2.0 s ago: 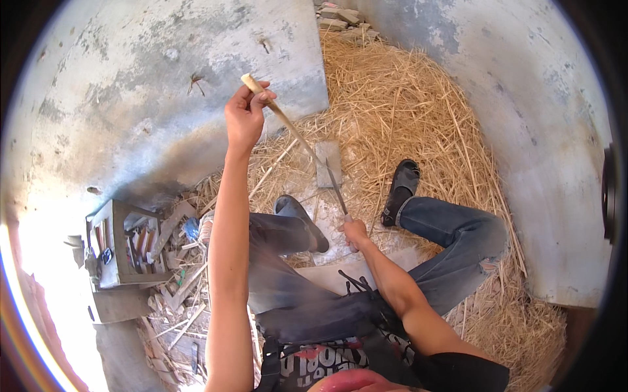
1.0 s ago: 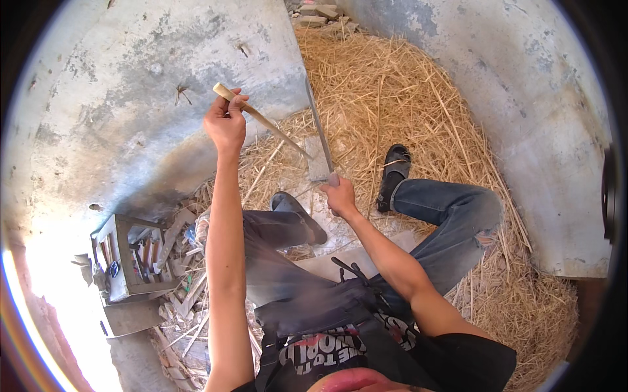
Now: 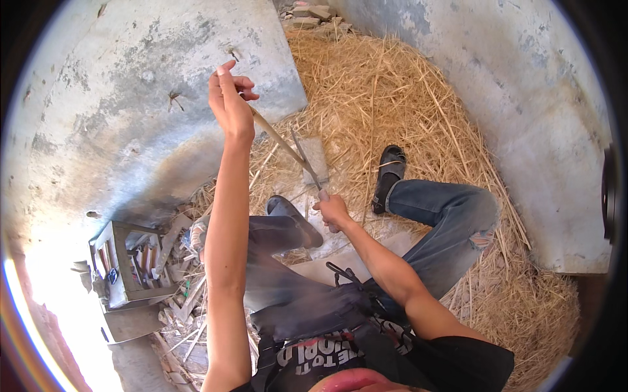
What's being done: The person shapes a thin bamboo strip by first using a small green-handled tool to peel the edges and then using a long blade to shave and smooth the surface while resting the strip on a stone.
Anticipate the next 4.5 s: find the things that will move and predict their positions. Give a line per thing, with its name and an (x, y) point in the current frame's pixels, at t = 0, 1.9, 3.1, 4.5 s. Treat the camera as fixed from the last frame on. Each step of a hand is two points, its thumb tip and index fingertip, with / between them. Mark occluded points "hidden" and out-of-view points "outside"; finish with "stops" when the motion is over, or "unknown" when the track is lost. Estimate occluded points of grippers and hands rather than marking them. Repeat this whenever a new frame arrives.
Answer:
long knife with wooden handle: (312, 172) (339, 185) (343, 157) (342, 87)
left hand: (226, 70)/(237, 66) (230, 64)/(247, 56) (221, 69)/(236, 59) (233, 69)/(246, 57)
right hand: (317, 203)/(318, 209) (330, 193)/(330, 201) (330, 183)/(333, 193) (336, 152)/(345, 165)

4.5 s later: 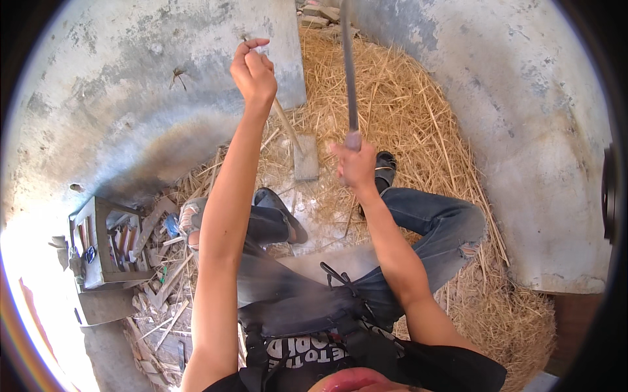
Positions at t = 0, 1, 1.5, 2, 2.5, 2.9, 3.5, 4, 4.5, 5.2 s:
thin bamboo strip: (285, 121) (280, 115) (283, 122) (275, 119) (279, 121) (270, 119) (259, 118) (271, 115) stops
long knife with wooden handle: (350, 88) (334, 186) (356, 107) (372, 107) (372, 93) (346, 142) (372, 118) (318, 172) (315, 180) (310, 175)
left hand: (251, 53)/(265, 44) (247, 56)/(260, 47) (255, 48)/(268, 40) (240, 53)/(252, 45) (247, 52)/(261, 43) (229, 58)/(241, 48) (211, 63)/(224, 54) (240, 60)/(255, 51) (242, 70)/(259, 57) (241, 63)/(258, 53)
right hand: (335, 149)/(342, 164) (334, 194)/(322, 208) (315, 178)/(326, 185) (322, 179)/(331, 188) (321, 171)/(328, 181) (330, 187)/(337, 196) (347, 162)/(348, 170) (322, 189)/(316, 206) (318, 197)/(312, 212) (316, 194)/(313, 210)

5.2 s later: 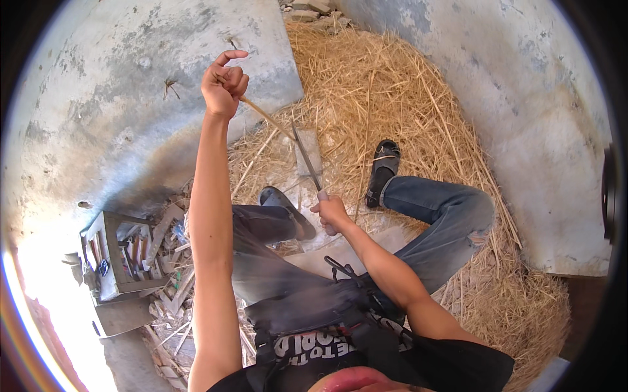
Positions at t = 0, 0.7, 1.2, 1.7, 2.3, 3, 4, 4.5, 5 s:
thin bamboo strip: (265, 116) (274, 121) (271, 120) (271, 116) (263, 124) (252, 134) (251, 148) (277, 178) (242, 96)
long knife with wooden handle: (311, 171) (342, 138) (345, 97) (361, 80) (360, 107) (333, 153) (407, 139) (440, 130) (438, 124)
left hand: (225, 68)/(242, 55) (238, 84)/(252, 74) (228, 66)/(244, 53) (232, 60)/(250, 49) (216, 83)/(239, 71) (191, 110)/(216, 95) (133, 143)/(134, 124) (334, 150)/(336, 127) (254, 94)/(251, 83)
right hand: (319, 189)/(317, 206) (339, 158)/(333, 170) (327, 163)/(336, 167) (334, 145)/(341, 154) (337, 167)/(343, 176) (318, 193)/(324, 199) (380, 145)/(379, 149) (393, 143)/(394, 149) (393, 145)/(397, 154)

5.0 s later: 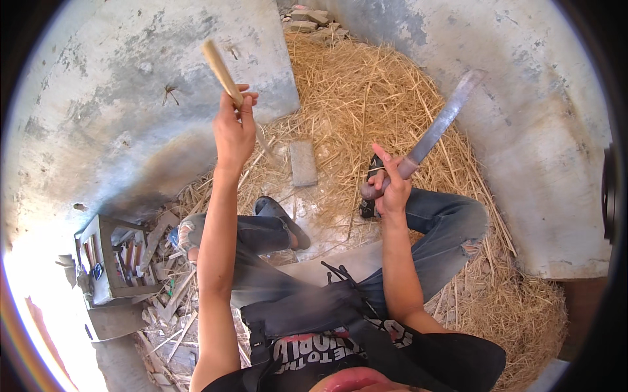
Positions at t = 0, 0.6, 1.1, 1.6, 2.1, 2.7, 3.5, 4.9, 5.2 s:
thin bamboo strip: (241, 106) (268, 127) (269, 128) (263, 123) (270, 120) (271, 147) (268, 125) (263, 133) (267, 119)
long knife with wooden handle: (432, 135) (360, 133) (328, 147) (299, 170) (303, 169) (306, 168) (301, 164) (315, 156) (331, 157)
left hand: (253, 103)/(250, 93) (264, 103)/(258, 97) (242, 64)/(244, 52) (241, 70)/(231, 32) (267, 51)/(269, 40) (269, 78)/(284, 81) (256, 54)/(271, 63) (251, 53)/(227, 48) (252, 37)/(223, 34)
right hand: (388, 156)/(391, 165) (333, 177)/(341, 187) (314, 192)/(320, 203) (301, 210)/(313, 227) (304, 210)/(314, 226) (306, 211)/(316, 224) (304, 217)/(314, 232) (319, 199)/(324, 217) (322, 207)/(326, 219)

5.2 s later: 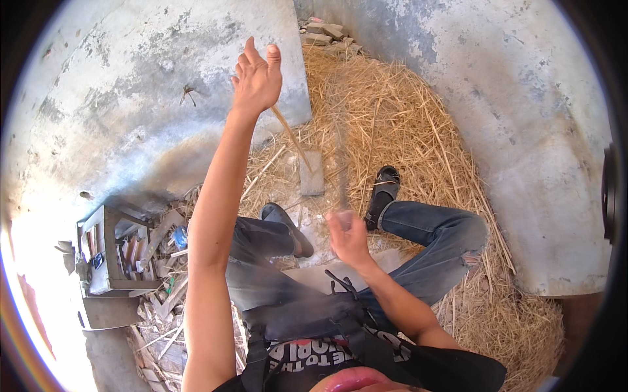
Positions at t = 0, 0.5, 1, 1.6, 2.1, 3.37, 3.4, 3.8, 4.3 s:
thin bamboo strip: (286, 125) (293, 123) (352, 119) (352, 119) (390, 140) (307, 113) (305, 117) (297, 152) (293, 148)
long knife with wooden handle: (341, 167) (338, 167) (376, 123) (442, 136) (515, 177) (512, 173) (512, 175) (514, 169) (349, 162)
left hand: (276, 47)/(247, 42) (285, 38)/(255, 35) (287, 113)/(285, 101) (347, 178)/(342, 153) (369, 174)/(375, 159) (306, 144)/(300, 141) (306, 144)/(299, 137) (300, 94)/(290, 78) (264, 78)/(275, 66)
right hand: (330, 213)/(333, 225) (329, 205)/(333, 213) (348, 176)/(361, 187) (422, 191)/(431, 200) (502, 197)/(500, 205) (491, 186)/(490, 200) (491, 187)/(490, 200) (483, 185)/(481, 198) (353, 202)/(348, 220)

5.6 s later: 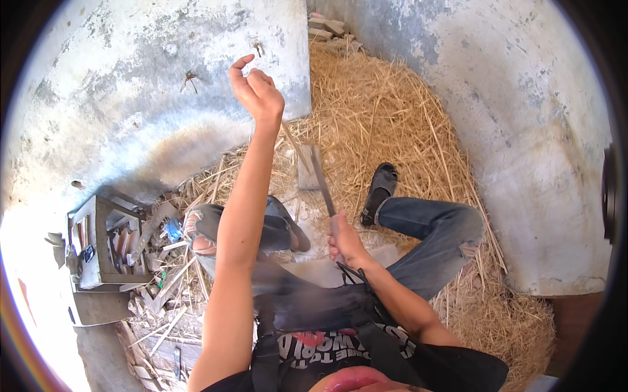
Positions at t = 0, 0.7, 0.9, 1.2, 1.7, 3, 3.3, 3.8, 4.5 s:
thin bamboo strip: (290, 137) (293, 134) (297, 132) (298, 134) (299, 128) (291, 131) (291, 133) (305, 138) (300, 136)
long knife with wooden handle: (326, 194) (332, 169) (385, 109) (322, 186) (317, 189) (326, 165) (320, 198) (319, 174) (328, 207)
left hand: (254, 70)/(254, 57) (255, 70)/(258, 59) (261, 67)/(263, 55) (259, 70)/(260, 57) (265, 65)/(266, 52) (249, 67)/(254, 55) (250, 69)/(255, 56) (266, 62)/(255, 59) (257, 62)/(250, 60)
right hand: (344, 205)/(329, 230) (350, 187)/(333, 210) (374, 165)/(346, 180) (331, 203)/(322, 226) (324, 207)/(320, 224) (327, 206)/(324, 214) (325, 210)/(320, 230) (329, 195)/(319, 214) (334, 215)/(324, 234)

